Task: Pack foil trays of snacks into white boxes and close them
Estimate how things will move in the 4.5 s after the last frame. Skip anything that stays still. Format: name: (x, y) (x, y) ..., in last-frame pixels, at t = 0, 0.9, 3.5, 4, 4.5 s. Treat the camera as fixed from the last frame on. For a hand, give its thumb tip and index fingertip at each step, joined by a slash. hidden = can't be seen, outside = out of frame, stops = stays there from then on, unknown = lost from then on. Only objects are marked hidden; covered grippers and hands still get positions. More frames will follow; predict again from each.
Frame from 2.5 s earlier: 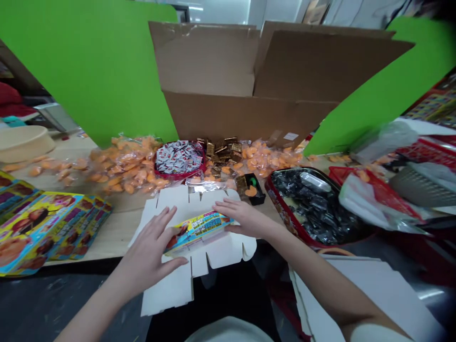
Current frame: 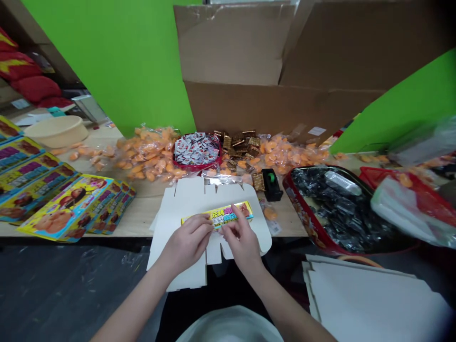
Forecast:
colorful printed snack box: (217, 218) (221, 215) outside hidden hidden
colorful snack box with white interior: (210, 201) (210, 201) (209, 242) (235, 231) (232, 224)
left hand: (207, 234)/(215, 230) (212, 225)/(216, 206) unknown
right hand: (224, 227)/(231, 205) (248, 257)/(247, 244) (214, 192)/(213, 200) unknown

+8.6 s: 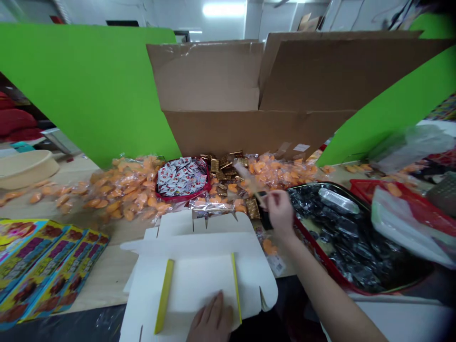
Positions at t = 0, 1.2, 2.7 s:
foil tray: (338, 200) (337, 196) (195, 274)
wrapped wooden stick: (249, 181) (226, 277) (226, 277)
right hand: (269, 198)/(267, 196) (328, 205)/(332, 204) (249, 270)/(244, 257)

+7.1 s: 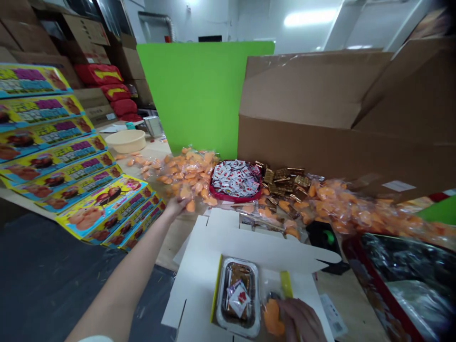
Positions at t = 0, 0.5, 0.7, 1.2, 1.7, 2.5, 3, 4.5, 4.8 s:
colorful snack box with white interior: (253, 290) (253, 290) (253, 290) (255, 297) (260, 305) (253, 283) (256, 286) (264, 279) (269, 276)
orange piece in clear wrapper: (257, 341) outside (281, 331) (281, 331) hidden hidden hidden hidden hidden
orange piece in clear wrapper: (187, 201) outside (235, 296) (251, 300) hidden hidden hidden hidden hidden
left hand: (193, 193)/(190, 199) outside (232, 280)/(224, 257) (221, 276)/(220, 253) (222, 307)/(230, 277) (236, 284)/(229, 260) (237, 279)/(224, 249) (248, 296)/(276, 283) (252, 294)/(276, 280)

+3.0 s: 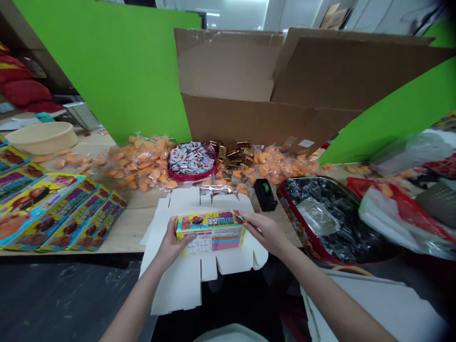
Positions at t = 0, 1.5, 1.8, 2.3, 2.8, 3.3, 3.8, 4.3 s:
colorful snack box with white interior: (210, 233) (215, 225) (220, 223) (220, 223) (222, 224) (215, 226) (218, 224) (155, 195)
white unfolded box blank: (199, 263) (199, 263) (199, 263) (199, 263) (199, 263) (199, 263) (199, 263) (206, 239)
left hand: (193, 232)/(183, 216) (202, 240)/(221, 223) (206, 237)/(222, 223) (206, 234)/(220, 221) (210, 239)/(218, 227) (207, 245)/(216, 239) (219, 233)/(217, 229) (130, 227)/(120, 205)
right hand: (244, 224)/(235, 212) (266, 219)/(269, 206) unknown

